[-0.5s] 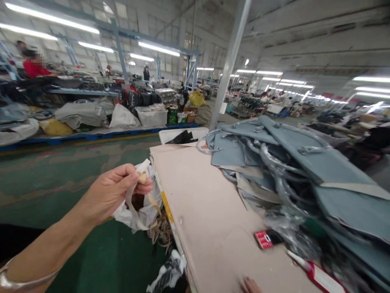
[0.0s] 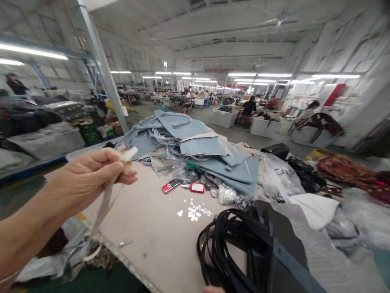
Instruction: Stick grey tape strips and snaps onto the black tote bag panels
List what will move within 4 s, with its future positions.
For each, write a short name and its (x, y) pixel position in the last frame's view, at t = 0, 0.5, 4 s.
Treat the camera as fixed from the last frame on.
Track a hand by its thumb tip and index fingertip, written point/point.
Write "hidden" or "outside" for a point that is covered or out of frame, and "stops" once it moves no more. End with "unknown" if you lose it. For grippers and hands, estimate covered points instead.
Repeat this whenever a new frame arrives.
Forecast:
beige tape strip: (114, 181) (231, 265) outside
left hand: (120, 170)/(119, 174) (230, 265)/(219, 269) outside

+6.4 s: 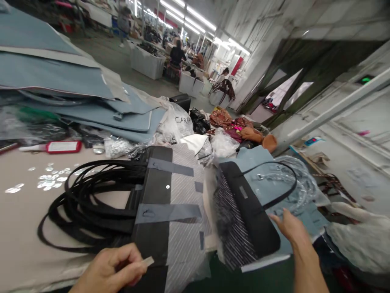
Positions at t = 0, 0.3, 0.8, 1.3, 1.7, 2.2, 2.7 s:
beige tape strip: (147, 262) (153, 254) (142, 244) (120, 240) (118, 243) hidden hidden
black striped tote bag panel: (244, 216) (234, 211) (234, 211) (234, 211) (234, 211) (234, 211) hidden
black striped tote bag panel: (171, 208) (171, 208) (171, 208) (171, 208) (171, 208) (170, 204) (228, 206)
left hand: (147, 261)/(132, 280) (152, 254)/(142, 265) (136, 251)/(137, 258) (122, 238)/(119, 250) (118, 242)/(117, 254) unknown
right hand: (269, 205)/(271, 206) (188, 244)/(182, 238) (155, 231)/(150, 236) (166, 185)/(168, 190) (168, 188)/(175, 187) (138, 211)/(137, 204) (255, 202)/(256, 202)

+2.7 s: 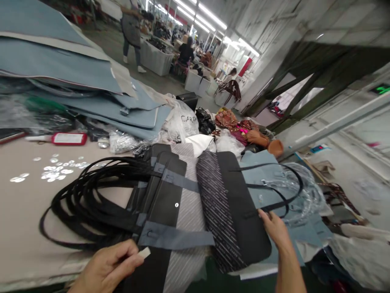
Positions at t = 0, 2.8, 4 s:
beige tape strip: hidden (145, 262) (132, 249)
black striped tote bag panel: (178, 216) (238, 220) (212, 212)
right hand: (260, 209)/(261, 209) (271, 219)/(281, 220) (139, 248)/(134, 256)

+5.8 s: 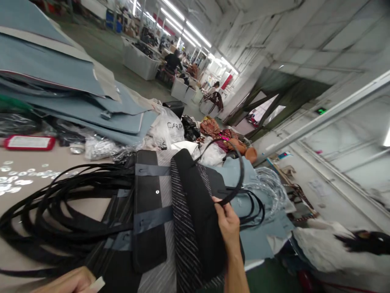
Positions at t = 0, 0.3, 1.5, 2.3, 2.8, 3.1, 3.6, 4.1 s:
beige tape strip: hidden (113, 284) hidden hidden hidden hidden (123, 280) (108, 281)
black striped tote bag panel: (198, 216) (215, 220) (210, 218) (210, 218) (210, 218) hidden hidden hidden
black striped tote bag panel: (158, 208) (158, 208) (158, 208) (158, 208) (162, 203) (197, 205) (210, 221) (210, 221)
right hand: (216, 206)/(213, 201) (243, 218)/(246, 220) (153, 206)/(152, 209) (160, 189)/(162, 195) (140, 214)/(138, 209) (230, 200)/(225, 199) (169, 254)/(165, 247) (120, 277)/(115, 283)

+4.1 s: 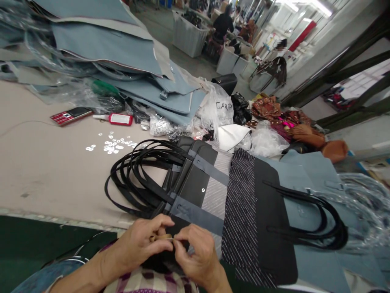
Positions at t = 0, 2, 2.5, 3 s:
beige tape strip: (169, 239) hidden hidden (188, 253)
black striped tote bag panel: (204, 202) (252, 223) (264, 227) (271, 225)
right hand: (178, 241)/(175, 244) (275, 214)/(266, 204) (302, 243)/(297, 239) (206, 247)/(199, 235)

